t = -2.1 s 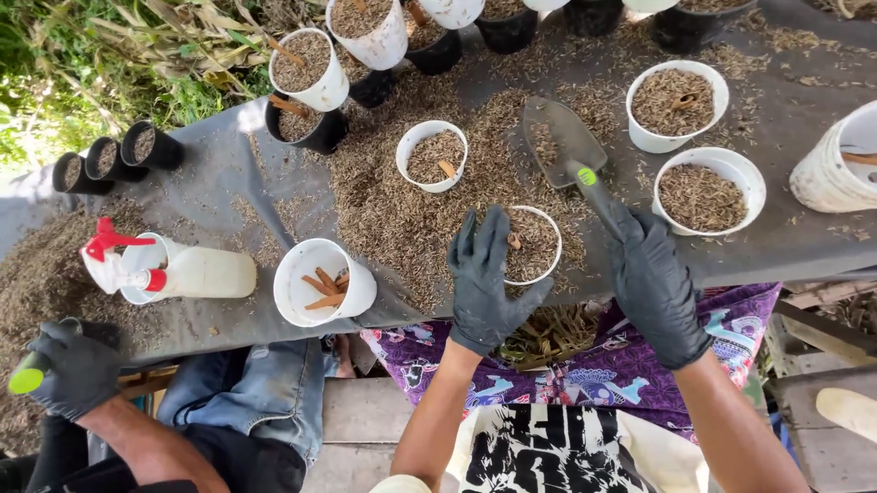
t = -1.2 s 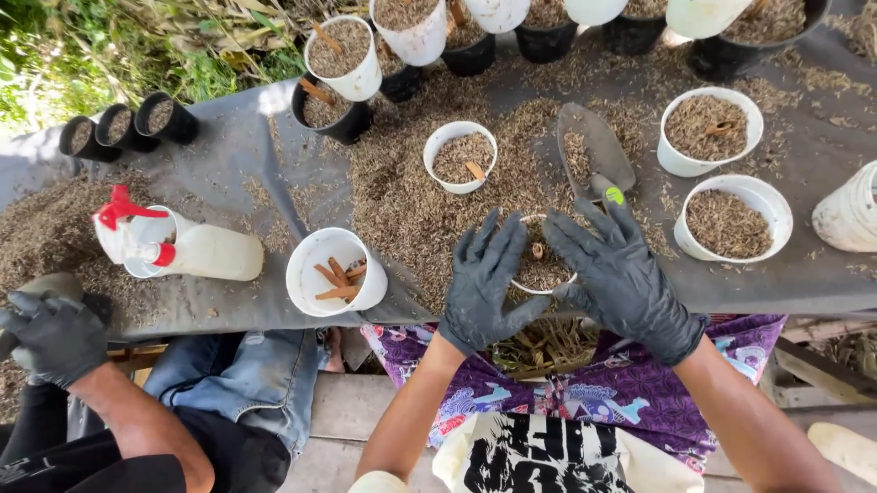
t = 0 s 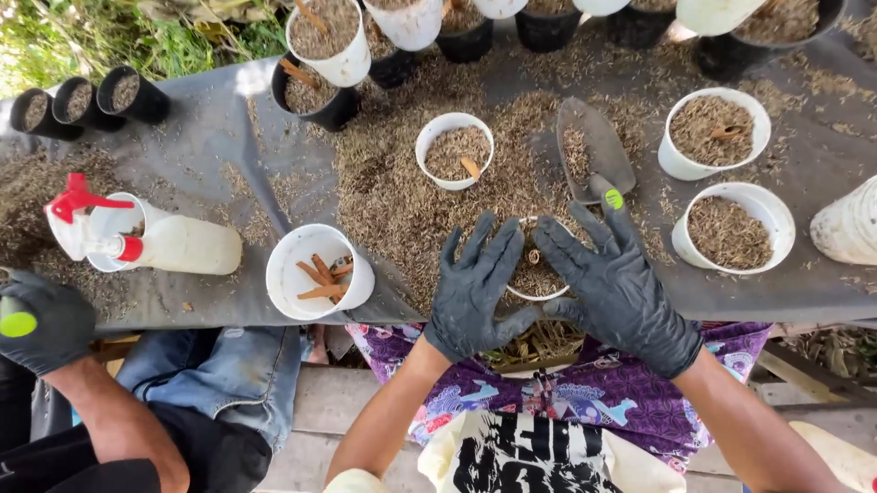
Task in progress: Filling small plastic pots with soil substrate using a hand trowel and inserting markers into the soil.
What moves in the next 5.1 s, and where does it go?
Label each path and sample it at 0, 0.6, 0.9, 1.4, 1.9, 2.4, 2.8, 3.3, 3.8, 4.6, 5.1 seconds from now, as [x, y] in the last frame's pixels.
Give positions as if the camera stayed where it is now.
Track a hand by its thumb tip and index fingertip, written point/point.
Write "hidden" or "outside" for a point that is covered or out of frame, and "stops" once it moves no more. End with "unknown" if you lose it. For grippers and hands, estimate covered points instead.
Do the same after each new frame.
left hand: [543, 317]/[527, 235] [536, 318]/[520, 245] [542, 328]/[534, 269] [547, 332]/[538, 279] [539, 320]/[520, 243] [541, 309]/[529, 235] [538, 308]/[529, 236] [530, 305]/[511, 234] [543, 319]/[524, 249] [549, 325]/[527, 258] [544, 323]/[532, 268]
right hand: [536, 323]/[527, 238] [547, 316]/[543, 232] [541, 310]/[544, 262] [542, 314]/[541, 285] [532, 313]/[535, 245] [527, 299]/[521, 228] [546, 289]/[535, 234] [553, 306]/[540, 232] [547, 323]/[543, 243] [548, 318]/[537, 250] [546, 321]/[543, 278]

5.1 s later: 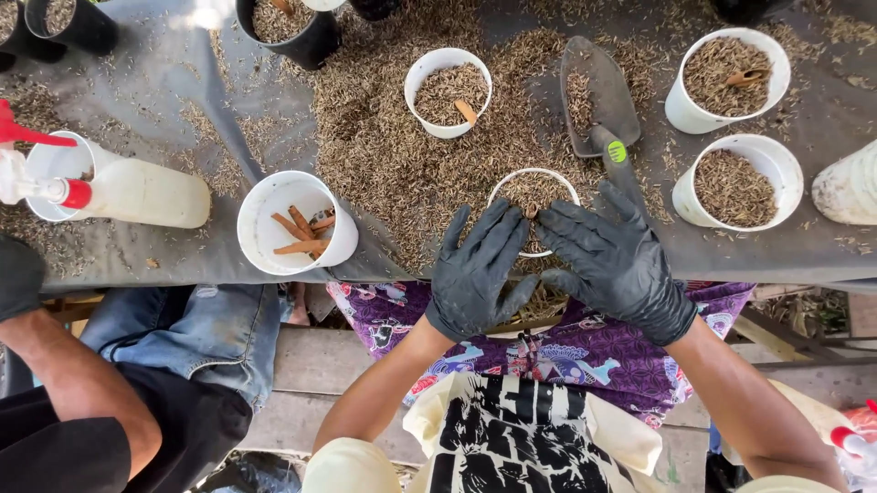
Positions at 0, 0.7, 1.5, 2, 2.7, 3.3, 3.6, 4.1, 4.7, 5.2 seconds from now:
left hand: [540, 279]/[530, 221] [542, 275]/[526, 196] [533, 276]/[526, 226] [545, 284]/[544, 240] [535, 255]/[499, 193] [531, 265]/[503, 192] [544, 269]/[530, 177] [539, 268]/[531, 184] [541, 266]/[528, 195] [537, 290]/[525, 221]
right hand: [542, 277]/[542, 232] [545, 257]/[538, 189] [550, 257]/[548, 234] [545, 261]/[547, 238] [568, 240]/[583, 200] [557, 253]/[550, 198] [543, 246]/[526, 186] [547, 249]/[532, 185] [538, 269]/[529, 210] [533, 279]/[539, 211]

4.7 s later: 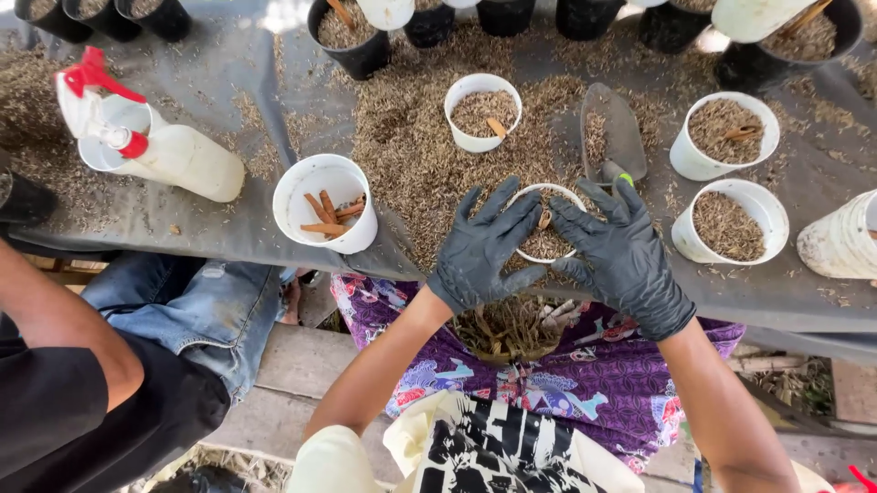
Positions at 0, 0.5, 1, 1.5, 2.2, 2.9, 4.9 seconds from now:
left hand: [552, 274]/[547, 208] [546, 295]/[542, 230] [526, 272]/[522, 224] [541, 275]/[534, 222] [537, 259]/[515, 197] [496, 242]/[477, 185] [487, 242]/[482, 206]
right hand: [547, 281]/[545, 226] [543, 286]/[554, 225] [583, 232]/[591, 223] [573, 266]/[573, 219] [551, 257]/[584, 198] [574, 243]/[580, 220] unknown

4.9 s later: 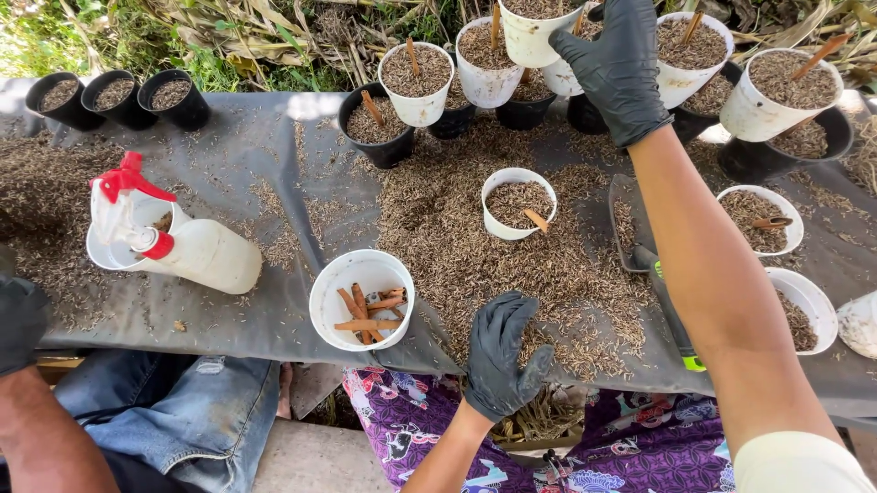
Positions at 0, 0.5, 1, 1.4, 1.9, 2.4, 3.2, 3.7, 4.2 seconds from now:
white plastic pot of soil with upright marker: hidden [537, 29] [547, 45] [547, 45] [547, 45] hidden hidden hidden hidden
orange-brown marker stick: [536, 219] [536, 219] [536, 219] [539, 196] [544, 190] [654, 256] [616, 308] [545, 341] [521, 323]
left hand: [546, 339]/[535, 300] [544, 340]/[533, 301] [550, 343]/[541, 300] [551, 343]/[542, 303] [544, 335]/[534, 301] [532, 325]/[523, 298] [541, 209]/[484, 160] [543, 222]/[493, 169] [536, 222]/[503, 183]

